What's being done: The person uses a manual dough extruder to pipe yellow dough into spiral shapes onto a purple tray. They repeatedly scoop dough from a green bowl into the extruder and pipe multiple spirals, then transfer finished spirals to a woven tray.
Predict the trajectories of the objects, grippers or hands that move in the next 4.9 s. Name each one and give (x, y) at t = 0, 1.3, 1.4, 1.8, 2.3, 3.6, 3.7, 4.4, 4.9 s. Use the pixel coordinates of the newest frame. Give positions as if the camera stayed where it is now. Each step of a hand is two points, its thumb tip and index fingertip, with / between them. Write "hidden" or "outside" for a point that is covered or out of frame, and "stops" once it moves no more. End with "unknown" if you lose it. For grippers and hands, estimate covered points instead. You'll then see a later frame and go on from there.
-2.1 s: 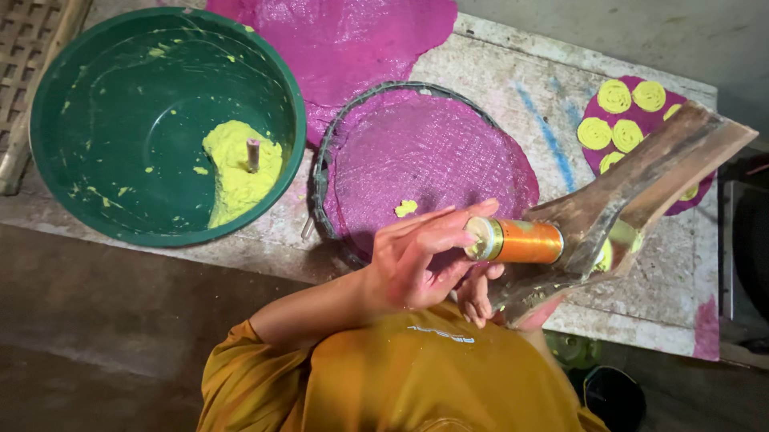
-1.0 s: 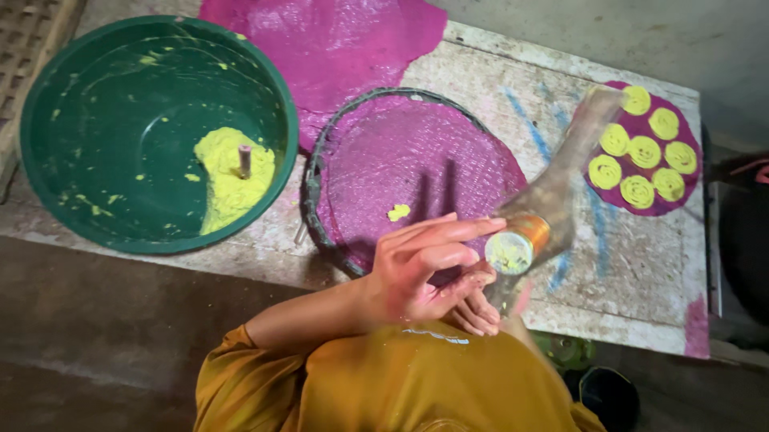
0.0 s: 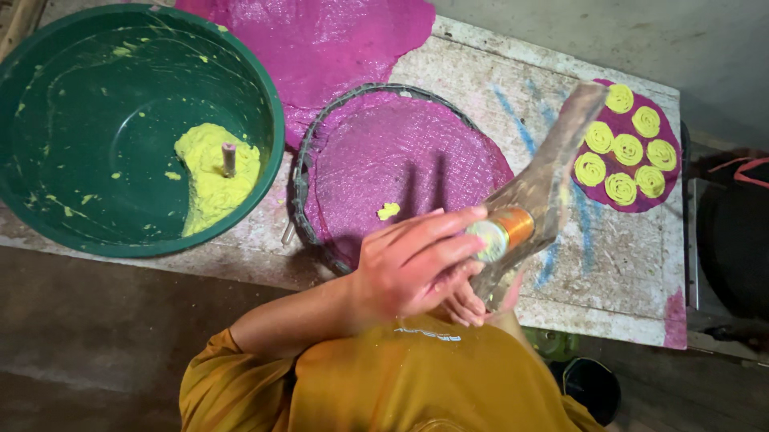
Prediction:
wooden dough extruder with orange barrel: (529, 214) (448, 198) (458, 222) (530, 164) (574, 163) (445, 194) (450, 187) (449, 179) (453, 197)
left hand: (475, 263)/(475, 237) (418, 194)/(425, 181) (419, 225)/(431, 206) (410, 214)/(429, 195) (230, 166)/(219, 138) (325, 129)/(355, 142) (332, 118)/(364, 132) (325, 102)/(364, 119) (336, 126)/(372, 140)
right hand: (526, 236)/(476, 262) (499, 245)/(543, 201) (500, 264)/(514, 179) (543, 240)/(516, 200) (594, 240)/(543, 199) (488, 214)/(482, 225) (496, 206)/(490, 212) (489, 198)/(482, 199) (498, 214)/(495, 238)

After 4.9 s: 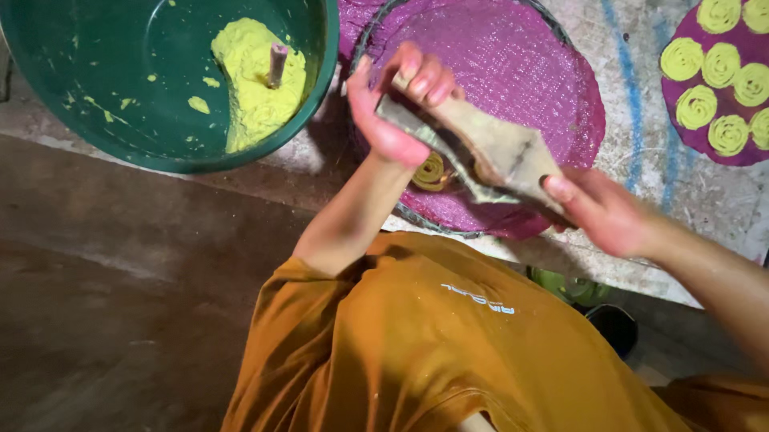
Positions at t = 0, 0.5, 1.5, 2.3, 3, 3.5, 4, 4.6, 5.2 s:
wooden dough extruder with orange barrel: (499, 156) (453, 138) (597, 199) (492, 101) (470, 97) (516, 78) (554, 137) (578, 153) (605, 146)
left hand: (360, 60)/(405, 80) (301, 32)/(354, 54) (489, 50)/(525, 91) outside/(404, 20) (389, 78)/(403, 70) (389, 151)/(389, 145) (406, 192)/(411, 161) (397, 206)/(392, 160) (240, 51)/(203, 4)
right hand: (549, 178)/(538, 203) (495, 163)/(484, 170) (650, 237)/(614, 258) (524, 132)/(517, 147) (518, 129)/(495, 132) (560, 136)/(520, 133) (582, 189)/(536, 178) (603, 211)/(551, 181) (626, 207)/(575, 174)

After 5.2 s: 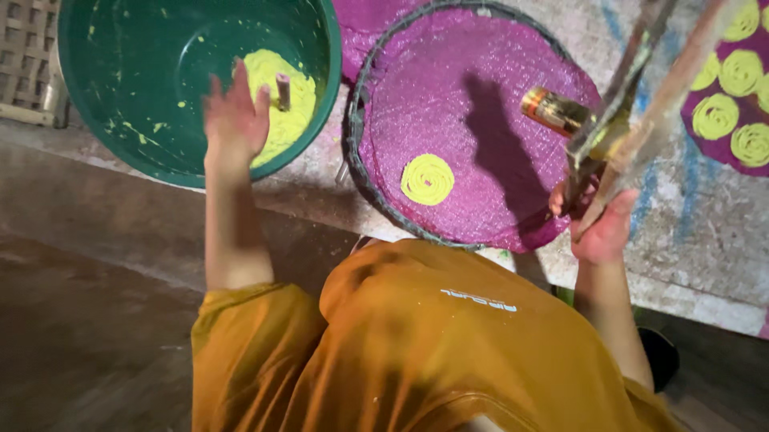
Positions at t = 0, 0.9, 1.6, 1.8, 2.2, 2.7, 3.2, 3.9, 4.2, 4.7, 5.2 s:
wooden dough extruder with orange barrel: (613, 134) (543, 126) (432, 136) (430, 126) (452, 120) (462, 125) (450, 145) (424, 151) (471, 126) (515, 119) (503, 92)
left hand: (256, 82)/(224, 47) (374, 148)/(323, 122) (313, 69)/(350, 87) (299, 60)/(341, 79) (322, 49)/(360, 69) (335, 58)/(367, 73) (322, 80)/(358, 97) (295, 80)/(329, 101) (359, 53)/(385, 75) (392, 29)/(419, 54) outside/(412, 32)
right hand: (641, 196)/(587, 167) (582, 172)/(533, 177) (467, 148)/(466, 146) (465, 143)/(468, 144) (491, 133)/(490, 134) (503, 136)/(506, 152) (495, 155)/(498, 172) (464, 161)/(468, 180) (517, 138)/(527, 164) (573, 138)/(572, 159) (548, 115)/(550, 135)

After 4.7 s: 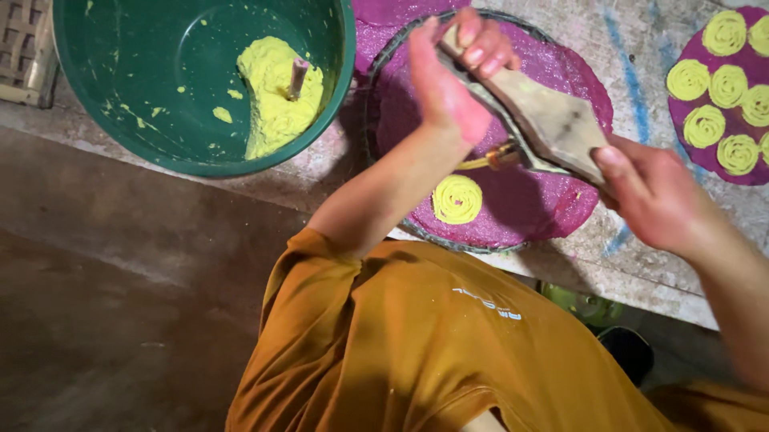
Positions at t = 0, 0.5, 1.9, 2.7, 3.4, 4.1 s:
wooden dough extruder with orange barrel: (550, 125) (541, 96) (410, 139) (496, 161) (509, 156) (601, 186)
left hand: (436, 16)/(462, 47) outside/(455, 21) (241, 34)/(303, 71) (402, 53)/(450, 80) (441, 170)/(440, 140) (441, 179)/(474, 146)
right hand: (604, 149)/(593, 169) (582, 124)/(575, 143) (457, 155)/(450, 159) (532, 186)/(509, 183) (544, 187)/(520, 191) (623, 233)/(573, 229)

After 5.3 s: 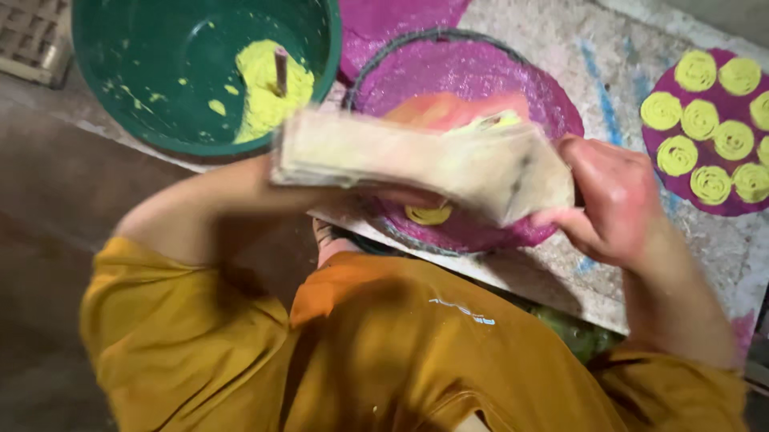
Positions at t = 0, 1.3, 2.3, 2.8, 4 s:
wooden dough extruder with orange barrel: (487, 166) outside outside outside outside
wooden dough spatula: (281, 70) hidden (153, 41) (204, 101) (141, 61)
left hand: (449, 177)/(485, 136) outside outside outside outside
right hand: (534, 218)/(563, 173) outside (84, 12)/(97, 13) (173, 109)/(176, 103) (106, 60)/(108, 64)

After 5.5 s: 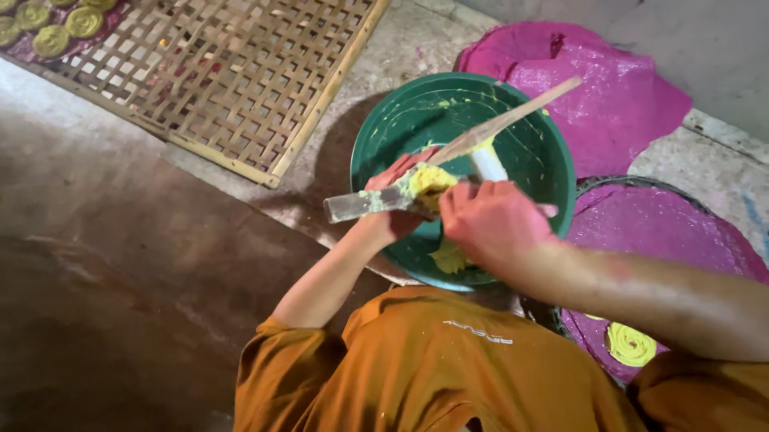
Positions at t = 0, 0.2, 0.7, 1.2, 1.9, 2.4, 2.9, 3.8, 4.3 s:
wooden dough extruder with orange barrel: (439, 170) (402, 160) (433, 164) (443, 167) (402, 120) (396, 94) (633, 269) (731, 314) outside
wooden dough spatula: (493, 202) (465, 194) (452, 195) (464, 198) (455, 194) (451, 217) (478, 212) (542, 202) (542, 202)
left hand: (437, 205)/(441, 158) (403, 181)/(387, 137) (430, 201)/(421, 143) (441, 199)/(439, 150) (409, 157)/(399, 121) (405, 124)/(373, 86) (556, 294)/(587, 264) (654, 257)/(692, 213) (588, 187)/(576, 155)
right hand: (471, 207)/(471, 198) (538, 218)/(512, 200) (477, 214)/(466, 199) (493, 202)/(488, 189) (477, 223)/(471, 194) (487, 240)/(476, 215) outside/(730, 169) (748, 409)/(699, 361) outside/(747, 367)

